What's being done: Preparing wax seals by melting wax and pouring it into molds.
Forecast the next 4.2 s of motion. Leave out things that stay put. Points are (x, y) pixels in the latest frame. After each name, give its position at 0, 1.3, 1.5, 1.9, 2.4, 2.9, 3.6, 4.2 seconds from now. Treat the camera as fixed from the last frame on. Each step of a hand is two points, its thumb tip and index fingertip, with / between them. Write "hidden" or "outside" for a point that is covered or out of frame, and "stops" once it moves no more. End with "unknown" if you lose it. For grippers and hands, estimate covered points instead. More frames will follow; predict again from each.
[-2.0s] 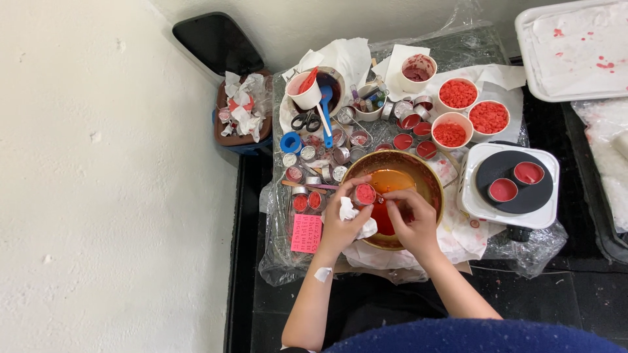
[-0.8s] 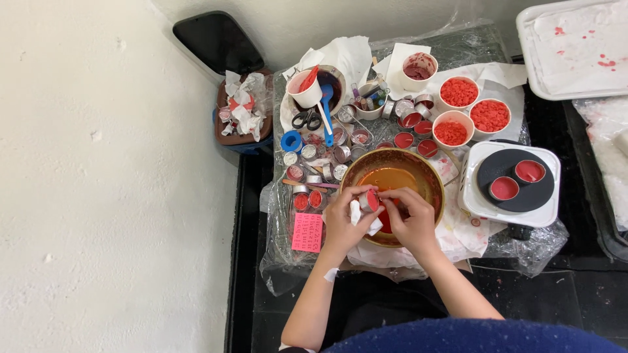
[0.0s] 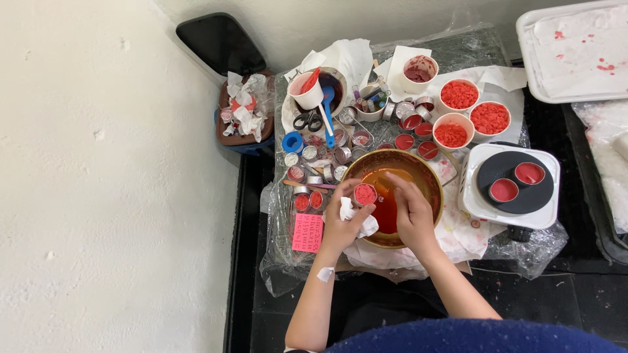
small metal tealight tin with red wax: (365, 194) (374, 204) (369, 200) (367, 200) (369, 210) (366, 200) (367, 196) (360, 194)
left hand: (375, 206)/(361, 182) (374, 213)/(376, 188) (368, 208)/(370, 183) (371, 208)/(373, 186) (361, 207)/(371, 200) (381, 212)/(370, 185) (373, 211)/(367, 181) (358, 204)/(360, 180)
right hand: (397, 193)/(387, 175) (391, 203)/(385, 197) (389, 204)/(385, 198) (389, 204)/(383, 196) (387, 208)/(381, 201) (397, 200)/(382, 180) (398, 199)/(385, 178) (388, 205)/(382, 192)

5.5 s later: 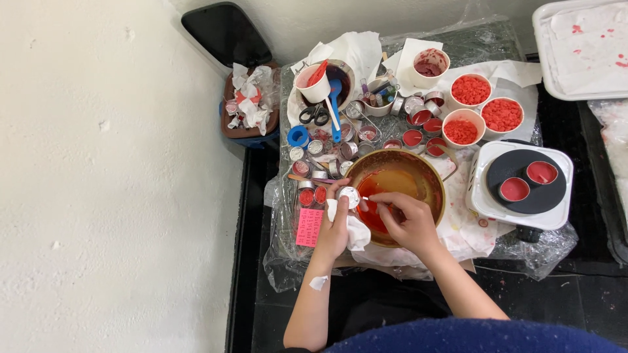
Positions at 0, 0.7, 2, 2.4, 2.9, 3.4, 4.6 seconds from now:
small metal tealight tin with red wax: (348, 197) (358, 199) (369, 204) (363, 205) (365, 205) (368, 208) (371, 207)
crumpled white tissue: (351, 227) (369, 225) (373, 229) (364, 230) (367, 227) (369, 230) (372, 227)
short candle wick with metal tab: (366, 198) (370, 197) hidden (394, 193) (379, 206) (378, 202) (380, 199)
left hand: (344, 196)/(350, 182) (364, 202)/(357, 187) (372, 208)/(371, 193) (363, 204)/(370, 191) (370, 205)/(371, 191) (372, 210)/(374, 197) (376, 209)/(375, 194)
right hand: (382, 207)/(375, 195) (381, 203)/(377, 193) (396, 196)/(398, 191) (395, 205)/(394, 195) (391, 212)/(386, 204) (391, 209)/(387, 200) (392, 209)/(388, 198)

